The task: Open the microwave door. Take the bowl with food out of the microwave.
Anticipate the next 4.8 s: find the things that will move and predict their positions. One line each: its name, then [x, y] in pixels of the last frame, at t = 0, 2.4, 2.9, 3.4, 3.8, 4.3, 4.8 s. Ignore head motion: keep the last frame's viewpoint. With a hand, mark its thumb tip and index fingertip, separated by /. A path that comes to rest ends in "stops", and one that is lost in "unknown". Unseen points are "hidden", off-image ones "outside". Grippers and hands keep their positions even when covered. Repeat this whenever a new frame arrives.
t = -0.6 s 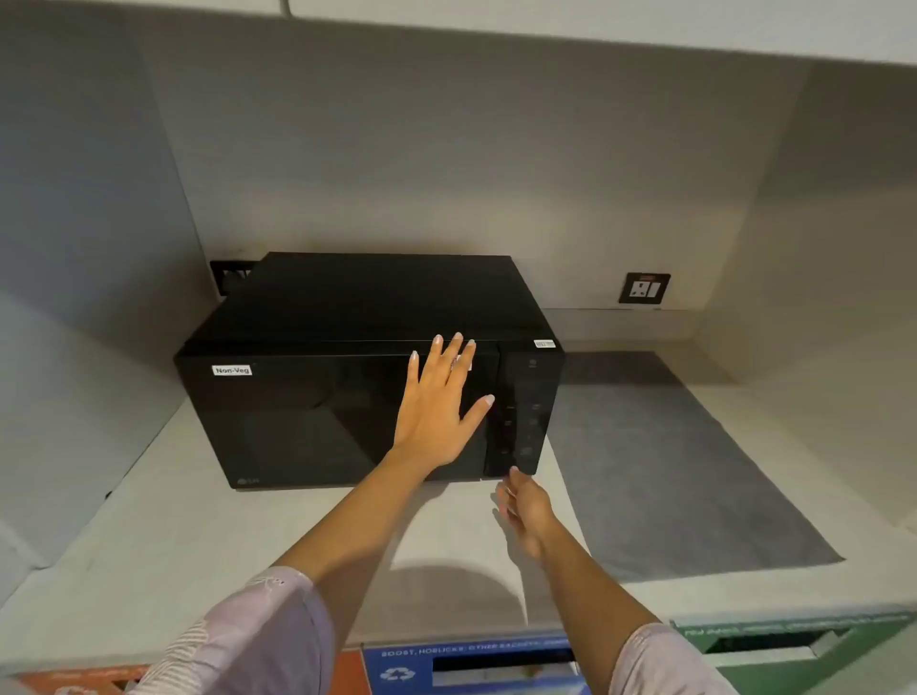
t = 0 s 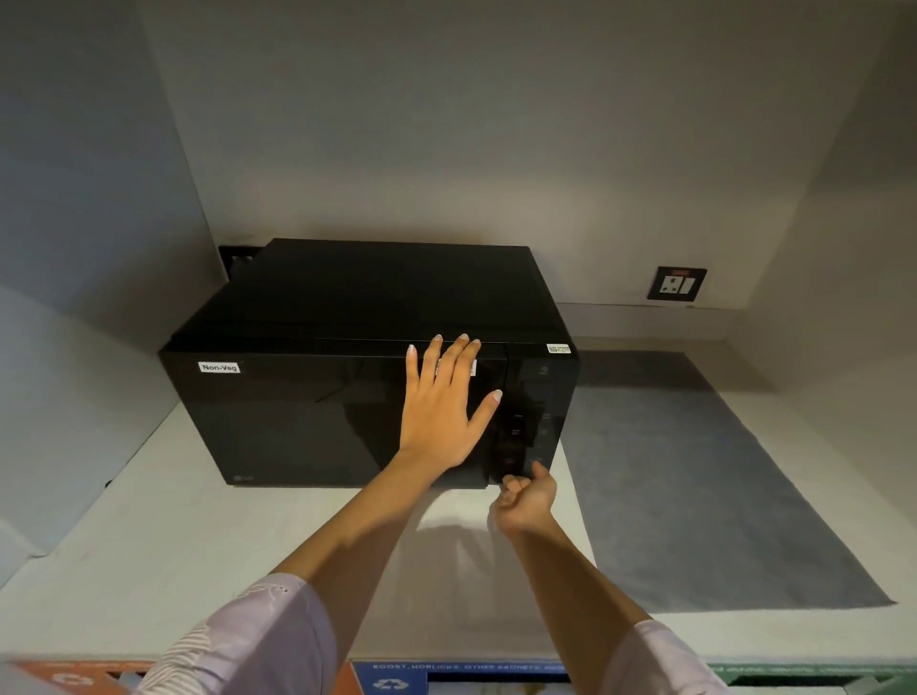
black microwave door: [341, 418] [62, 628] [50, 597] stops
glass bowl of orange food: hidden [363, 371] [363, 371] [363, 371] [363, 371] [365, 372] [367, 392]
left hand: [497, 386]/[473, 342] [182, 510]/[152, 411] [333, 429]/[303, 389] [360, 403]/[328, 378] [354, 380]/[324, 365] [359, 369]/[355, 361] [365, 402]/[357, 384]
right hand: [534, 465]/[523, 472] [131, 606]/[136, 590] unknown

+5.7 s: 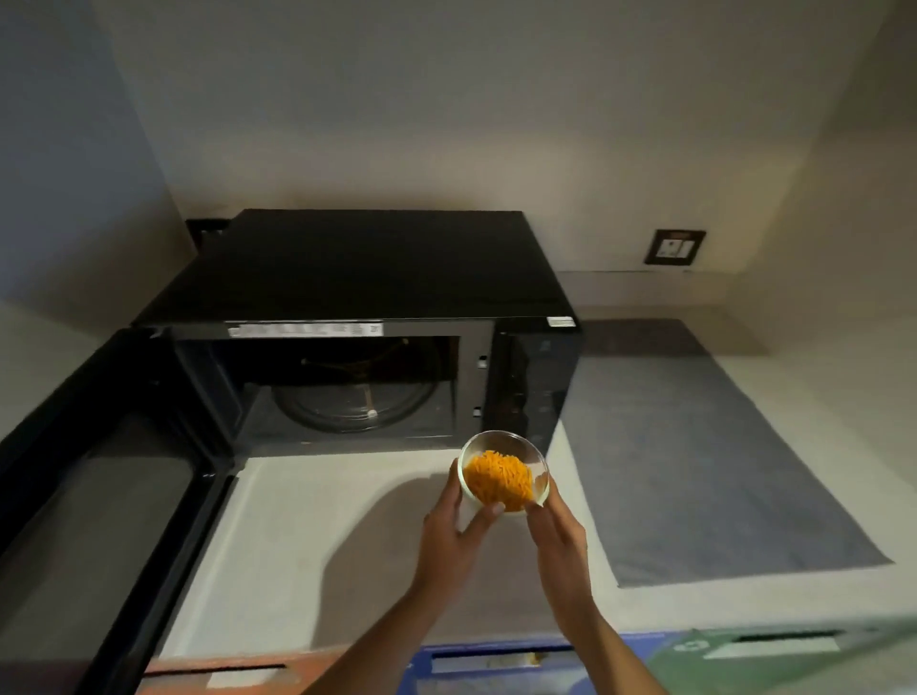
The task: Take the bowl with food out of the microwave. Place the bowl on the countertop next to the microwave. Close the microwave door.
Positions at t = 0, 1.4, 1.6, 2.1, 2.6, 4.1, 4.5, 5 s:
black microwave door: [93, 523] [93, 523] [93, 523] [93, 523] [93, 523] [307, 500] [314, 446] [307, 419]
glass bowl of orange food: [503, 474] [688, 434] [688, 434] [680, 439] stops
left hand: [504, 503]/[480, 461] [701, 445]/[667, 427] [691, 448]/[660, 424] [666, 420]/[665, 369] [415, 333]/[399, 276] [294, 386]/[280, 341] [330, 356]/[314, 306] [416, 365]/[397, 301]
right hand: [530, 493]/[518, 469] [702, 457]/[703, 441] [701, 454]/[705, 438] [688, 390]/[704, 360] [447, 344]/[454, 294] [360, 344]/[389, 319] [401, 381]/[391, 324] [422, 353]/[412, 308]

